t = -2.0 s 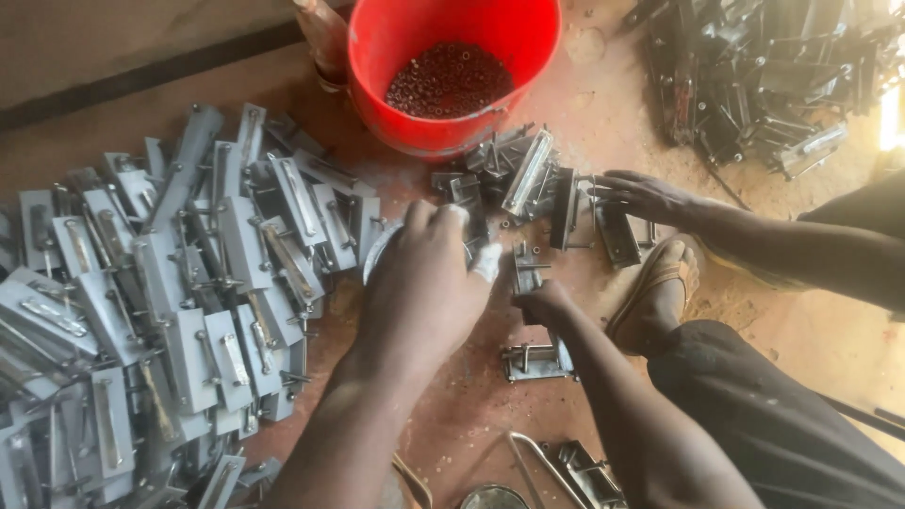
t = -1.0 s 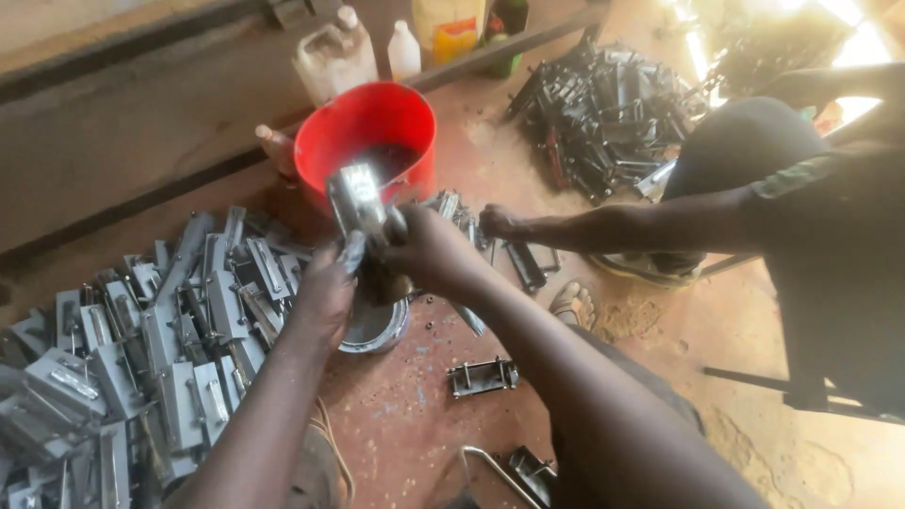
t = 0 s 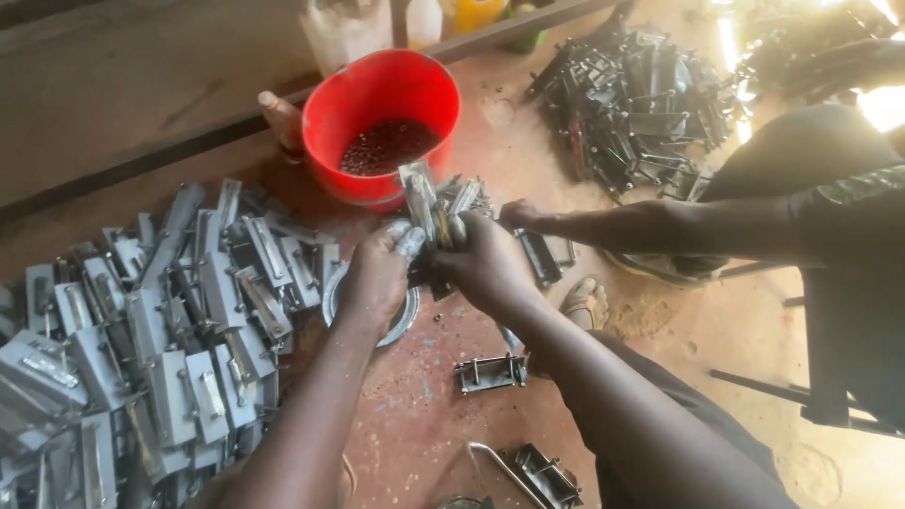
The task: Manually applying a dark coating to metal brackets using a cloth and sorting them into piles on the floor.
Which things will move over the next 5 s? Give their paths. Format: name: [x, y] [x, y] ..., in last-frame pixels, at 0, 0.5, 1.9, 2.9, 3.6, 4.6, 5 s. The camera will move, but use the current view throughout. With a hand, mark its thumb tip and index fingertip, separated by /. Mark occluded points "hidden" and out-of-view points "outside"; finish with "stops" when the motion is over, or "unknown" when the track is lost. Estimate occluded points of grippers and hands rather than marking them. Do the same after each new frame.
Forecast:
steel angle bracket with two holes: [423, 219] [351, 228] [367, 215] [247, 186] [297, 192] [343, 204] [305, 194]
flat paintbrush: [495, 314] [507, 318] [440, 262] [372, 283] [430, 234] [410, 180] [441, 176]
square steel U-bolt: [445, 229] [446, 275] [444, 322] stops
left hand: [425, 229]/[422, 231] [331, 231]/[333, 219] [318, 211]/[324, 209] [218, 208]/[221, 198] [254, 220]/[245, 204] [303, 231]/[306, 221] [259, 221]/[271, 203]
right hand: [417, 267]/[434, 252] [451, 310]/[460, 296] [450, 185]/[443, 211] [365, 293]/[366, 292] [450, 206]/[442, 226] [421, 159]/[433, 163] [449, 158]/[461, 161]

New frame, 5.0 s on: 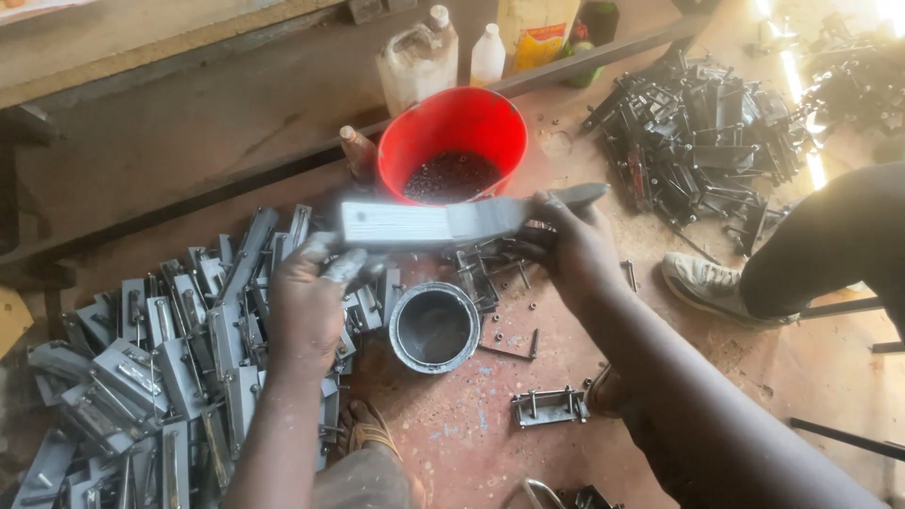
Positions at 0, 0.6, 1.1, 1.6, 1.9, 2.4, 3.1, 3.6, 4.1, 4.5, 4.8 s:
steel angle bracket with two holes: [403, 226] [414, 264] [412, 254] [388, 252] [425, 259] [407, 244] [434, 254] [418, 254] [480, 295] [445, 247] [416, 269]
flat paintbrush: [523, 211] [510, 207] [482, 220] [515, 215] [474, 215] [550, 199] [494, 206] [565, 211] [498, 216] [537, 225] [569, 212]
left hand: [361, 251]/[372, 235] [351, 276]/[362, 267] [371, 265]/[376, 262] [330, 279]/[333, 266] [369, 271]/[379, 264] [344, 255]/[344, 252] [376, 273]/[385, 262] [378, 268]/[384, 254] [432, 294]/[445, 288] [393, 270]/[404, 256] [361, 280]/[376, 267]
right hand: [536, 194]/[541, 196] [527, 194]/[531, 196] [491, 205]/[496, 206] [510, 198]/[522, 200] [484, 199]/[486, 203] [555, 182]/[565, 187] [509, 191]/[514, 195] [560, 196]/[569, 195] [487, 207]/[482, 205] [545, 208]/[547, 210] [572, 191]/[576, 194]

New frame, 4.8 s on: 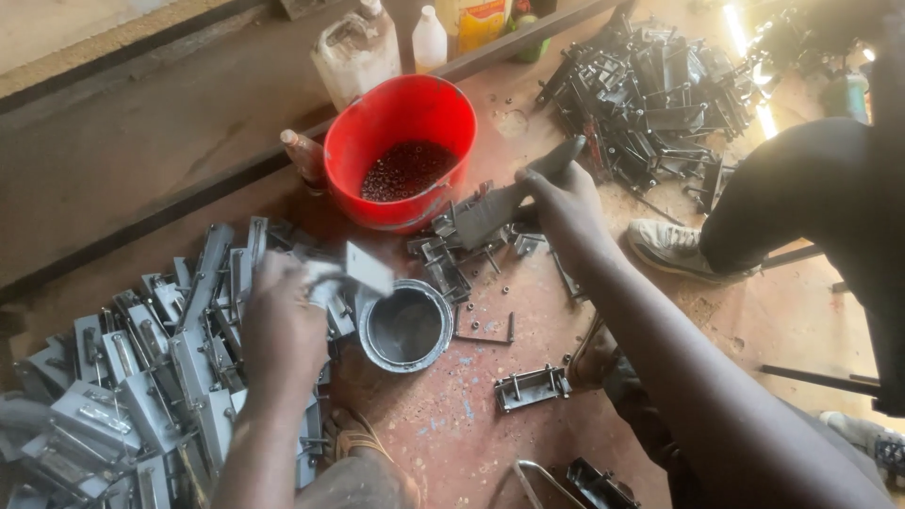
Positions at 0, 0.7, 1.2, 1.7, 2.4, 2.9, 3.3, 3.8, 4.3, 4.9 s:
steel angle bracket with two holes: [365, 270] [339, 283] [397, 317] [403, 310] [385, 297] [357, 289] [355, 291] [347, 286] [367, 322] [365, 303]
flat paintbrush: [516, 192] [501, 196] [426, 265] [419, 271] [411, 270] [478, 240] [475, 236] [484, 235] [487, 205] [459, 225]
left hand: [307, 288]/[323, 273] [304, 294]/[299, 282] [345, 318]/[349, 312] [357, 302]/[363, 297] [339, 287]/[338, 279] [282, 274]/[286, 273] [290, 273]/[288, 269] [272, 276]/[275, 273] [321, 337]/[337, 322] [301, 329]/[304, 313]
right hand: [515, 170]/[522, 173] [503, 173]/[506, 179] [428, 236]/[434, 247] [412, 244]/[422, 253] [415, 234]/[423, 249] [478, 224]/[483, 240] [468, 219]/[474, 232] [485, 219]/[488, 230] [484, 182]/[491, 194] [455, 218]/[459, 221]

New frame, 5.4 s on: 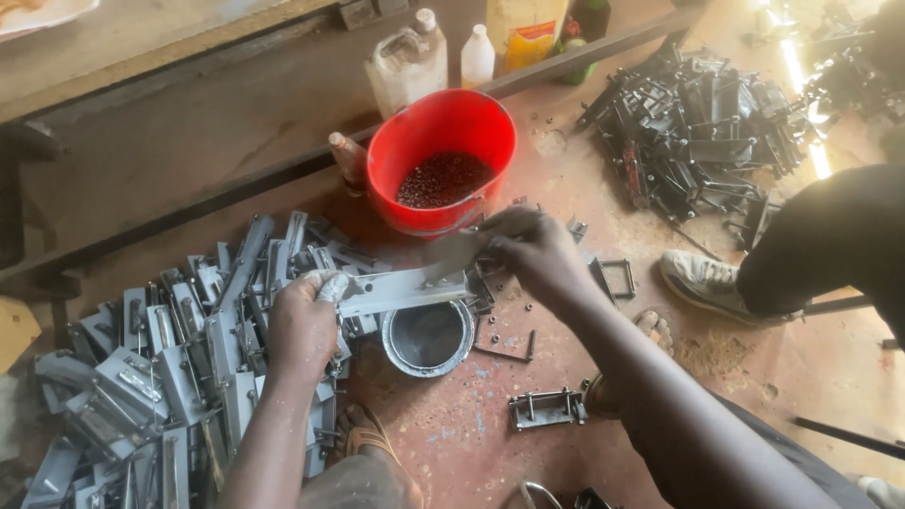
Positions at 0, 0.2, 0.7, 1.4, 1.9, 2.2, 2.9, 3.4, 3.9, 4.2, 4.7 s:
steel angle bracket with two holes: [403, 290] [419, 295] [407, 283] [393, 276] [387, 281] [416, 279] [389, 274] [363, 271] [410, 289] [381, 257] [381, 263]
flat paintbrush: [481, 240] [440, 251] [454, 253] [507, 228] [500, 219] [464, 251] [542, 199] [529, 202] [466, 225] [498, 244] [465, 253]
left hand: [343, 286]/[349, 286] [350, 280]/[355, 276] [342, 279]/[346, 274] [321, 276]/[329, 271] [322, 274]/[330, 274] [350, 272]/[360, 273] [371, 287]/[381, 278] [327, 280]/[341, 275] [356, 280]/[370, 271] [322, 268]/[328, 253] [325, 273]/[326, 257]
right hand: [477, 248]/[473, 245] [441, 254]/[441, 248] [441, 248]/[444, 253] [499, 227]/[502, 221] [505, 213]/[505, 206] [466, 252]/[461, 249] [534, 191]/[541, 190] [533, 192]/[529, 197] [482, 215]/[477, 223] [498, 238]/[499, 244] [468, 247]/[469, 246]

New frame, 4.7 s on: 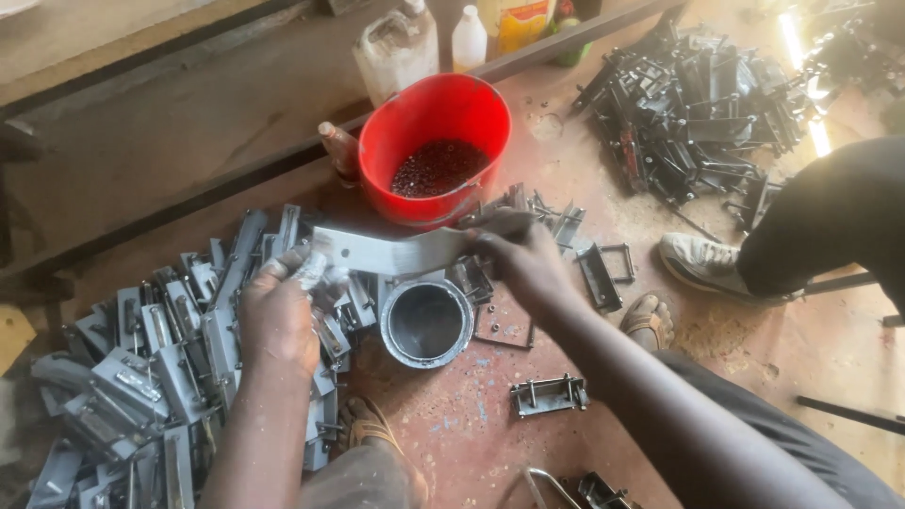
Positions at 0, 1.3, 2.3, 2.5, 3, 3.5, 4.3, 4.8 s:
steel angle bracket with two holes: [375, 254] [391, 273] [420, 275] [423, 276] [435, 268] [422, 266] [402, 283] [425, 284]
flat paintbrush: [461, 242] [518, 349] [570, 425] [563, 405] [606, 328] [561, 413] [627, 291] [585, 298]
square steel U-bolt: [628, 263] [628, 263] [628, 263] [628, 263] [628, 263] [628, 263] [619, 254] [571, 276]
dark steel angle bracket: [598, 279] [598, 279] [598, 279] [598, 279] [598, 279] [598, 279] [598, 279] [547, 283]
left hand: [318, 267]/[318, 249] [349, 280]/[352, 253] [390, 252]/[387, 254] [396, 247]/[395, 253] [396, 262]/[403, 243] [394, 235]/[394, 244] [371, 259]/[359, 259] [376, 281]/[391, 265]
right hand: [464, 235]/[465, 234] [517, 349]/[491, 343] [557, 400]/[566, 401] [557, 374]/[556, 377] [588, 304]/[591, 302] [542, 394]/[536, 393] [622, 268]/[638, 260] [576, 282]/[580, 279]

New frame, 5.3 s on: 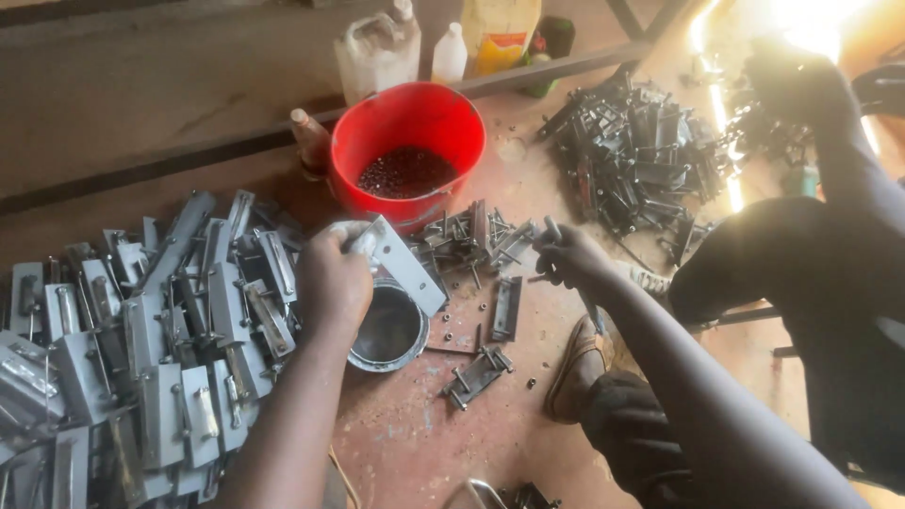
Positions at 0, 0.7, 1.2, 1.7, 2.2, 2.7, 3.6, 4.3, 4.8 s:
steel angle bracket with two holes: [406, 266] [423, 266] [416, 268] [418, 270] [415, 267] [418, 269] [394, 262] [394, 268] [387, 263]
flat paintbrush: [574, 273] [498, 255] [483, 265] [476, 270] [473, 270] [483, 271] [509, 297] [561, 276] [498, 284]
square steel U-bolt: [549, 259] [474, 251] [450, 263] [446, 271] [442, 272] [447, 272] [532, 329] stops
square steel U-bolt: hidden hidden hidden hidden hidden hidden [469, 273] [527, 252] [449, 259]
left hand: [368, 251]/[382, 231] [378, 247]/[384, 226] [370, 248]/[378, 228] [376, 245]/[378, 227] [375, 241]/[378, 228] [379, 240]/[381, 229] [369, 248]/[369, 238] [360, 242]/[368, 232] [343, 232]/[350, 222]
right hand: [541, 257]/[540, 251] [486, 271]/[473, 262] [470, 278]/[461, 267] [467, 286]/[453, 276] [460, 288]/[447, 285] [468, 291]/[450, 278] [475, 295]/[461, 278] [534, 270]/[532, 266] [462, 276]/[447, 259]

